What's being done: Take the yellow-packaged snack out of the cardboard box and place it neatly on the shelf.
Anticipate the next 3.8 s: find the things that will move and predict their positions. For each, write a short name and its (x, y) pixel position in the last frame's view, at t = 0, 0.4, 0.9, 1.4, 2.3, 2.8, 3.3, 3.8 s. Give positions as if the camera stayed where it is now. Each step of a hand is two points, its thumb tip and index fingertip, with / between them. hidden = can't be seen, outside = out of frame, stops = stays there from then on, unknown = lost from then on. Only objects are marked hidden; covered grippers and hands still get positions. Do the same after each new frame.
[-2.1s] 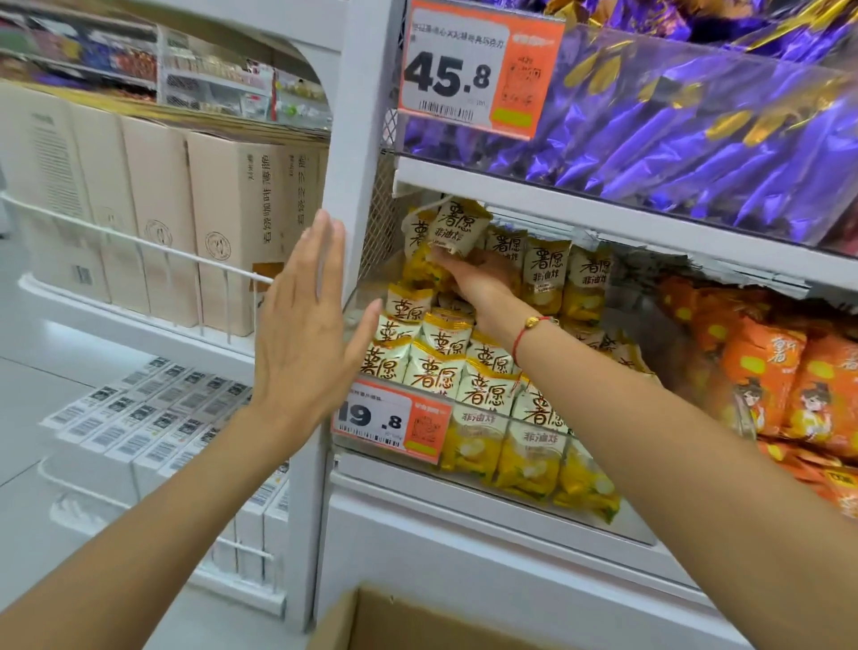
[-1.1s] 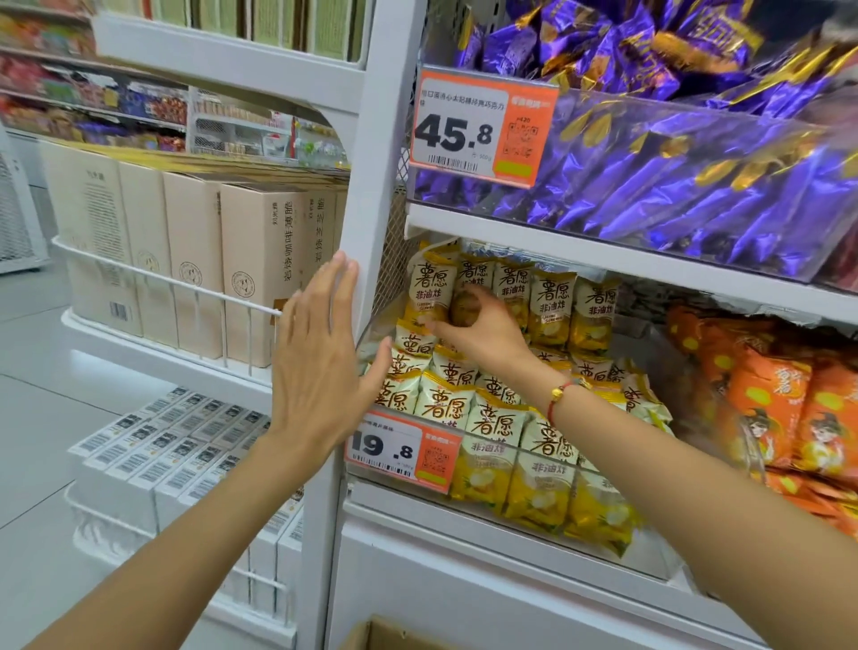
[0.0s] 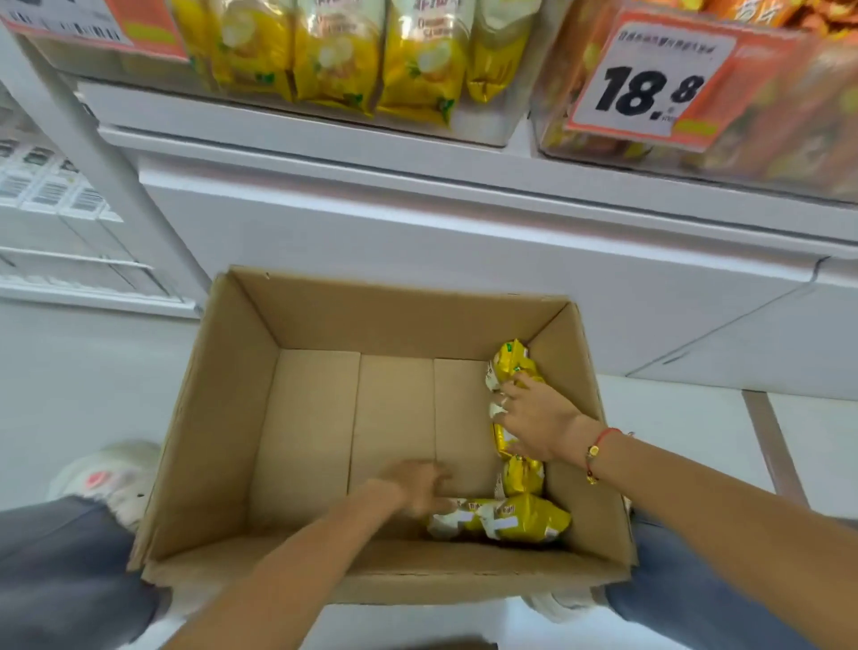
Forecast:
yellow and white snack pack: (507, 426) (505, 425) (458, 317) outside outside outside outside outside
yellow and white snack pack: (459, 517) (439, 487) (351, 325) outside hidden outside outside outside
left hand: (453, 506)/(449, 474) (442, 497)/(423, 484) (367, 359)/(369, 324) outside unknown
right hand: (502, 438)/(498, 404) (509, 412)/(501, 394) (435, 350)/(438, 311) outside outside outside outside outside

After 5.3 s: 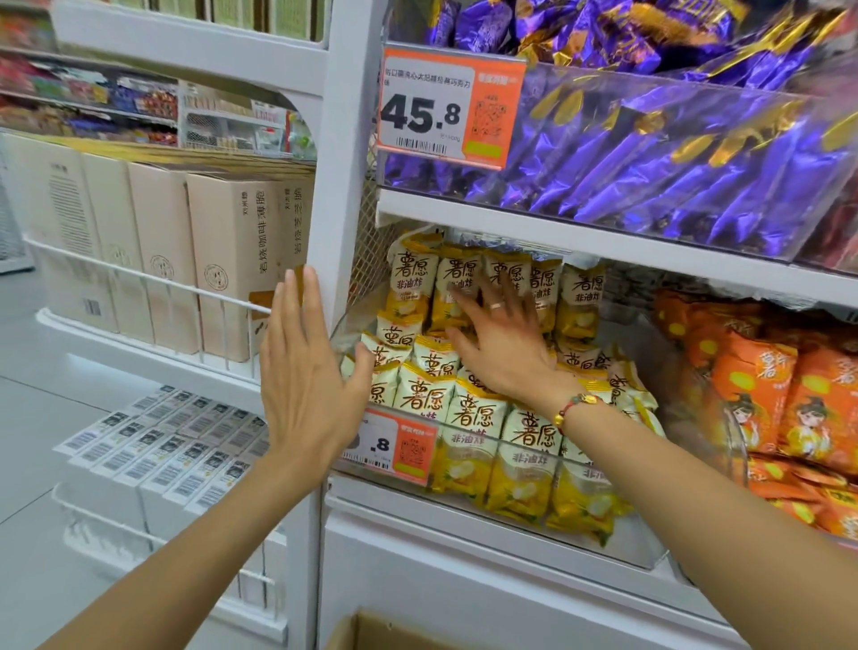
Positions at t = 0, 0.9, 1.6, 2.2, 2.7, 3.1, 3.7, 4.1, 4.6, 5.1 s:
yellow and white snack pack: hidden outside outside outside (678, 516) (584, 315) (551, 304) stops
yellow and white snack pack: hidden outside outside outside (566, 487) (467, 416) (449, 407) (453, 403) (517, 411) (600, 329)
left hand: (362, 340)/(303, 264) outside outside outside (547, 503)/(484, 439) (491, 454)/(411, 391) (478, 439)/(405, 393) (484, 435)/(408, 389) (459, 372)/(551, 450) (379, 364)/(323, 284)
right hand: (450, 322)/(454, 275) outside outside outside (679, 579)/(641, 466) (570, 314)/(581, 323) (542, 321)/(549, 314) (552, 307)/(580, 299) (531, 380)/(493, 384) (579, 331)/(607, 325)

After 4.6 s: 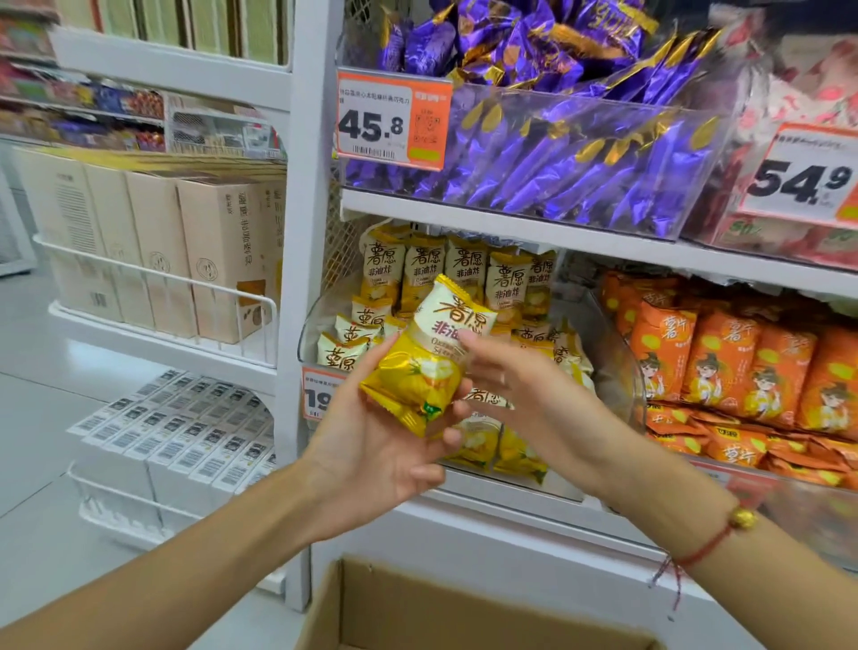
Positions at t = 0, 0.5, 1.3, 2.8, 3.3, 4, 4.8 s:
yellow and white snack pack: (429, 354) (534, 303) (548, 290) (548, 300) stops
yellow and white snack pack: outside outside outside outside outside outside (528, 384)
yellow and white snack pack: outside outside outside outside outside outside (413, 388)
left hand: (401, 335)/(469, 390) (349, 338)/(299, 272) (395, 308)/(398, 284) (520, 556)/(526, 549) outside outside (432, 422)/(400, 362)
right hand: (453, 337)/(433, 346) (519, 305)/(547, 300) (522, 313)/(546, 265) outside outside outside (514, 418)/(507, 382)

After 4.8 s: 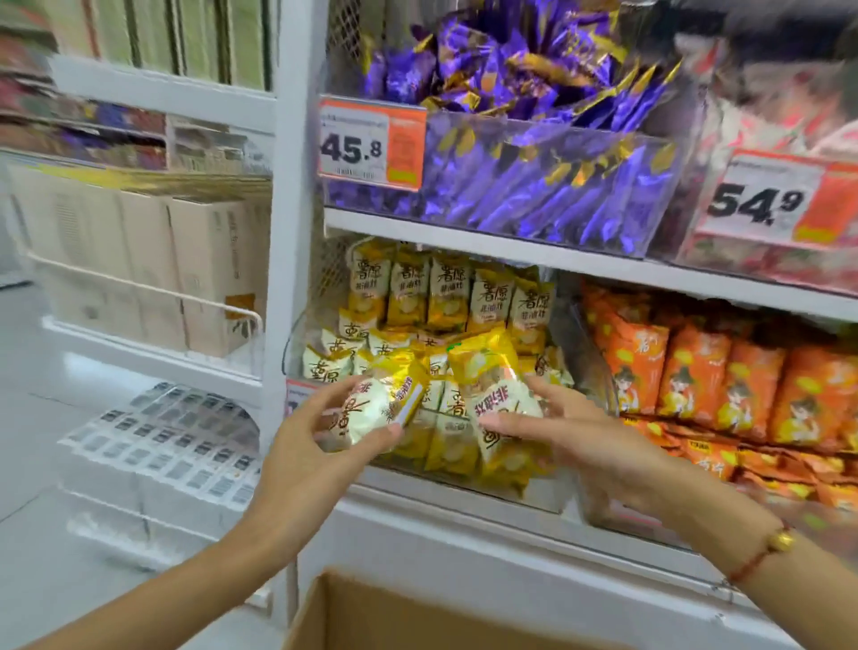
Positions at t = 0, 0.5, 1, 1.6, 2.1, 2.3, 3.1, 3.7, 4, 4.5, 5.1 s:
yellow and white snack pack: (493, 395) (386, 292) (357, 288) (347, 285) (355, 285) (350, 284) (350, 290) (350, 290) (350, 277) (360, 276) (362, 273)
yellow and white snack pack: (382, 399) (276, 349) (285, 358) (297, 357) (284, 353) (283, 353) (373, 345) (394, 299) (393, 296) (391, 302) (387, 306)
left hand: (401, 433)/(375, 374) (304, 375)/(254, 320) (309, 385)/(265, 332) (320, 384)/(276, 330) (309, 380)/(265, 326) (308, 381)/(264, 325) (348, 345)/(355, 314) (331, 412)/(341, 381) (345, 309)/(360, 279) (357, 313)/(368, 267) (352, 321)/(362, 280)
right hand: (481, 429)/(481, 393) (376, 284)/(406, 285) (344, 292)/(382, 285) (339, 294)/(373, 285) (342, 293)/(370, 301) (366, 274)/(399, 273) (357, 363)/(374, 334) (385, 301)/(412, 293) (389, 296)/(411, 294) (380, 318)/(400, 268) (380, 327)/(401, 273)

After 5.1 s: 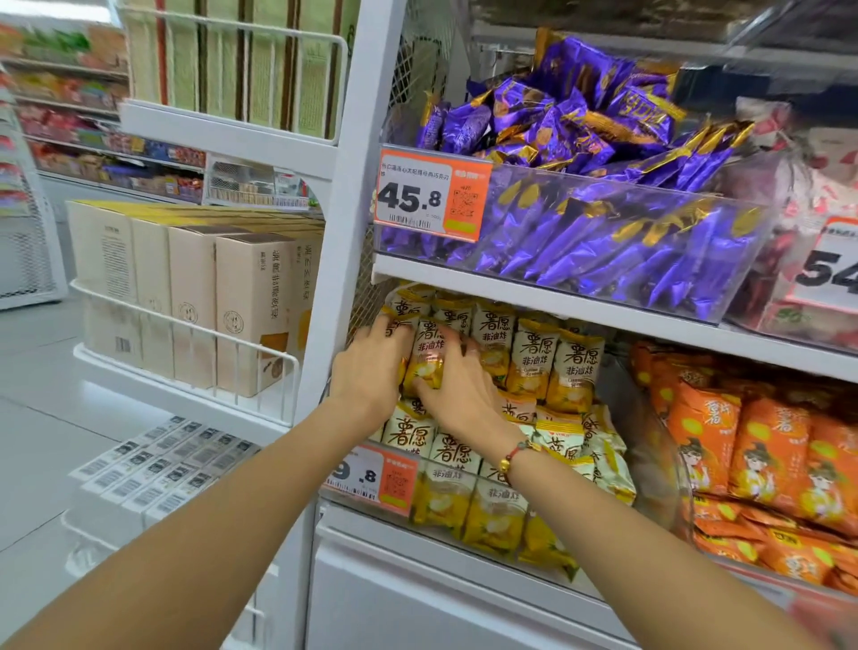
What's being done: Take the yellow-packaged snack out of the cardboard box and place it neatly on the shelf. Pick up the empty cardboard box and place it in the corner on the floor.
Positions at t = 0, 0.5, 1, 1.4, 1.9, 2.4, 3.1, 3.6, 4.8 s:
yellow and white snack pack: (402, 319) (396, 328) (391, 344) (391, 344) (391, 344) (391, 344) (391, 344) hidden hidden
left hand: (390, 369)/(402, 326) (414, 371)/(428, 344) (411, 391)/(415, 363) outside/(381, 649) outside outside outside/(478, 634) unknown
right hand: (420, 377)/(443, 321) (433, 389)/(442, 349) (459, 412)/(465, 366) outside outside outside unknown

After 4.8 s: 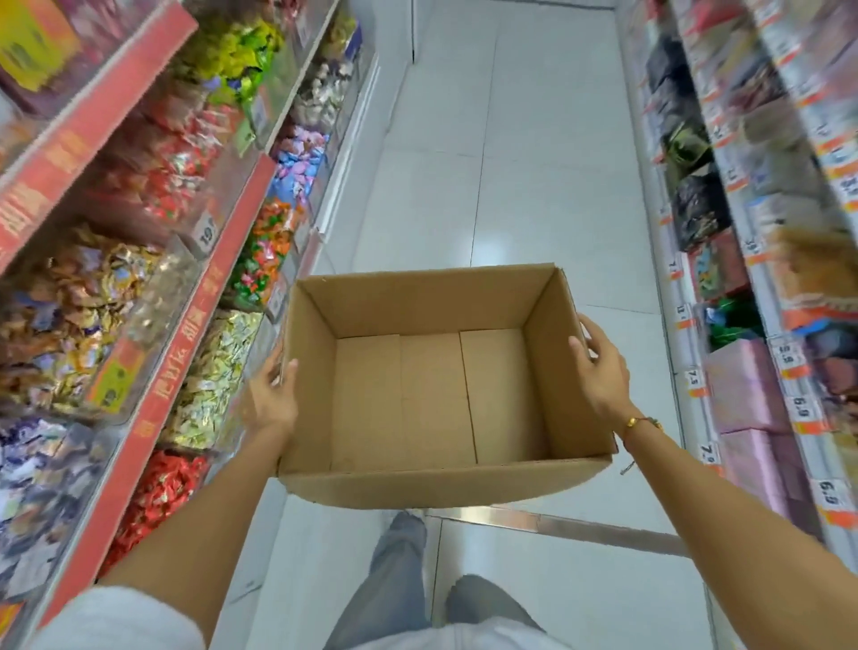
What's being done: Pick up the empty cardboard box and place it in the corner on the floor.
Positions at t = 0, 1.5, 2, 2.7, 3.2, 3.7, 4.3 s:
open brown cardboard box: (436, 386) (493, 7) outside (455, 58) (444, 81) (442, 76) (432, 67)
left hand: (294, 359)/(280, 342) outside outside (416, 53)/(409, 52) (411, 79)/(403, 76) (412, 79)/(404, 74) (424, 72)/(412, 75)
right hand: (575, 337)/(577, 316) outside outside (489, 34)/(489, 32) (466, 52)/(463, 47) (470, 59)/(480, 61) (443, 53)/(450, 49)

